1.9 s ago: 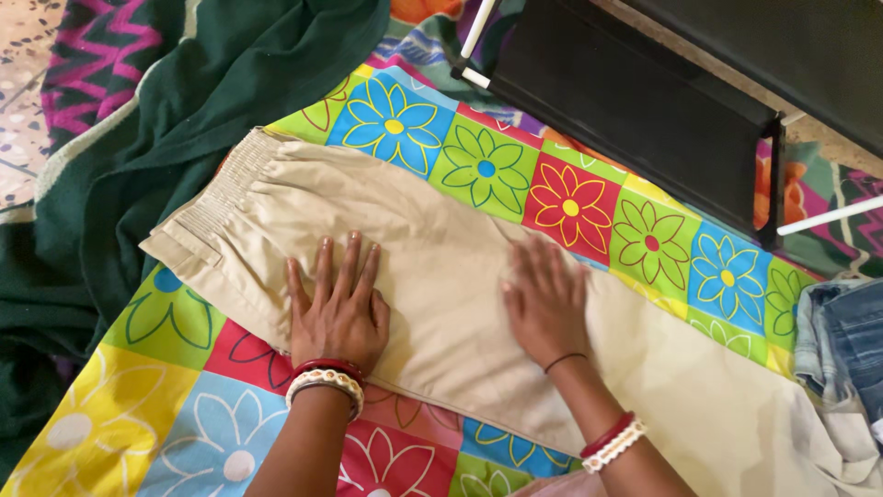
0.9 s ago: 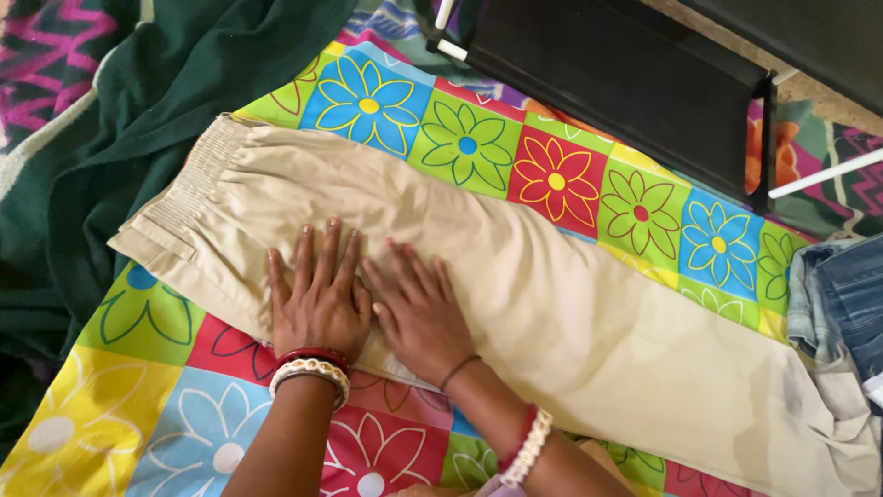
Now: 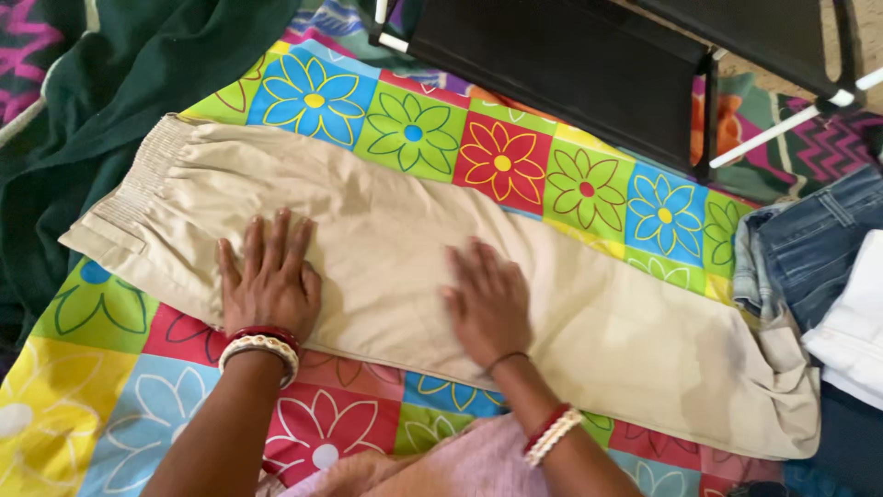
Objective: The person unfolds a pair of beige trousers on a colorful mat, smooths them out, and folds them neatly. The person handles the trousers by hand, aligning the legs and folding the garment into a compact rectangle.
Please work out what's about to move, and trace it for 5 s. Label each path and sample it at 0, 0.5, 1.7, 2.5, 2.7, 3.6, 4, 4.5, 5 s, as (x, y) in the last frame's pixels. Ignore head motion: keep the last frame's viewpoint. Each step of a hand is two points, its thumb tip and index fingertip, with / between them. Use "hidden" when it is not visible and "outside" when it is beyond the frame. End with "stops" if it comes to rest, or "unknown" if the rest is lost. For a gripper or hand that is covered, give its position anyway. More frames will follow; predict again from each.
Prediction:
left hand: (305, 272)/(306, 221) (429, 307)/(431, 263) (453, 290)/(460, 246) (455, 285)/(456, 241) (448, 283)/(445, 236) (438, 281)/(436, 236) stops
right hand: (446, 292)/(452, 249) (455, 352)/(460, 305) (632, 324)/(651, 290) (625, 314)/(643, 279) (520, 295)/(530, 254) (476, 297)/(481, 250) (561, 281)/(572, 241) (457, 258)/(450, 218) (443, 278)/(447, 236)

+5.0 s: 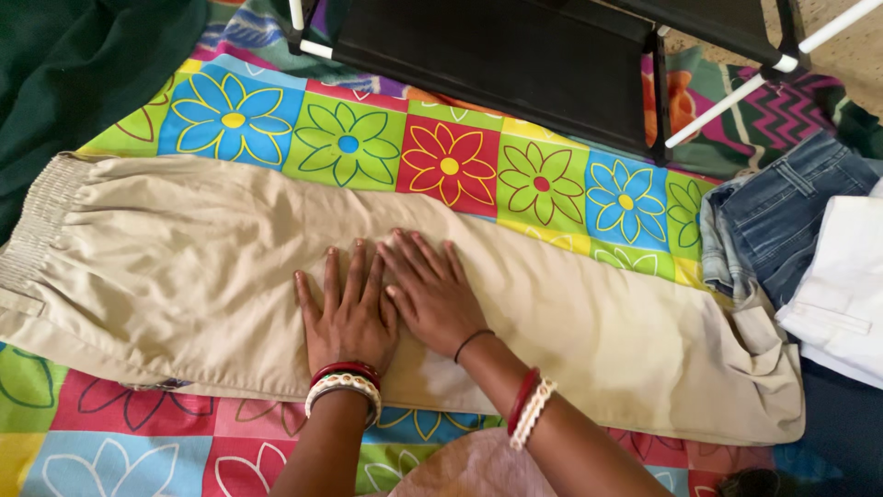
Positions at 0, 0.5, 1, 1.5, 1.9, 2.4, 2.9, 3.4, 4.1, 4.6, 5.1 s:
left hand: (384, 294)/(377, 246) (385, 291)/(380, 245) (382, 290)/(380, 243) (385, 297)/(386, 246) (395, 303)/(390, 253) (584, 329)/(585, 280) (518, 294)/(488, 253) (644, 332)/(640, 287) (673, 358)/(678, 307) (590, 312)/(584, 269) (594, 343)/(594, 297)
right hand: (394, 287)/(394, 241) (397, 284)/(397, 238) (513, 272)/(533, 236) (554, 281)/(570, 242) (583, 341)/(592, 296) (662, 350)/(673, 308) (663, 348)/(674, 307) (665, 347)/(676, 306) (662, 358)/(678, 310) (679, 344)/(685, 304) (680, 356)/(684, 315)

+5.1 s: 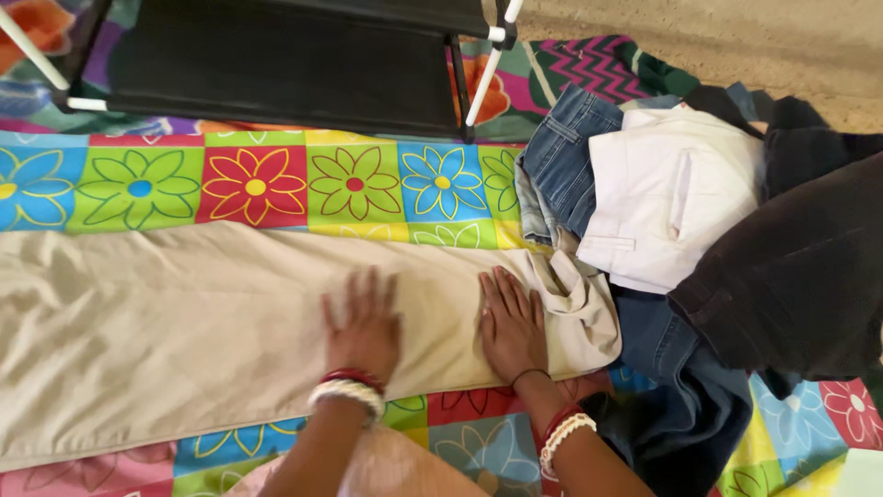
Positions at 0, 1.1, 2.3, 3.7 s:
left hand: (398, 319)/(391, 277) (336, 357)/(326, 308) (336, 354)/(328, 306) (175, 365)/(149, 323)
right hand: (486, 314)/(485, 276) (363, 336)/(367, 290) (412, 318)/(425, 278) (289, 346)/(291, 298)

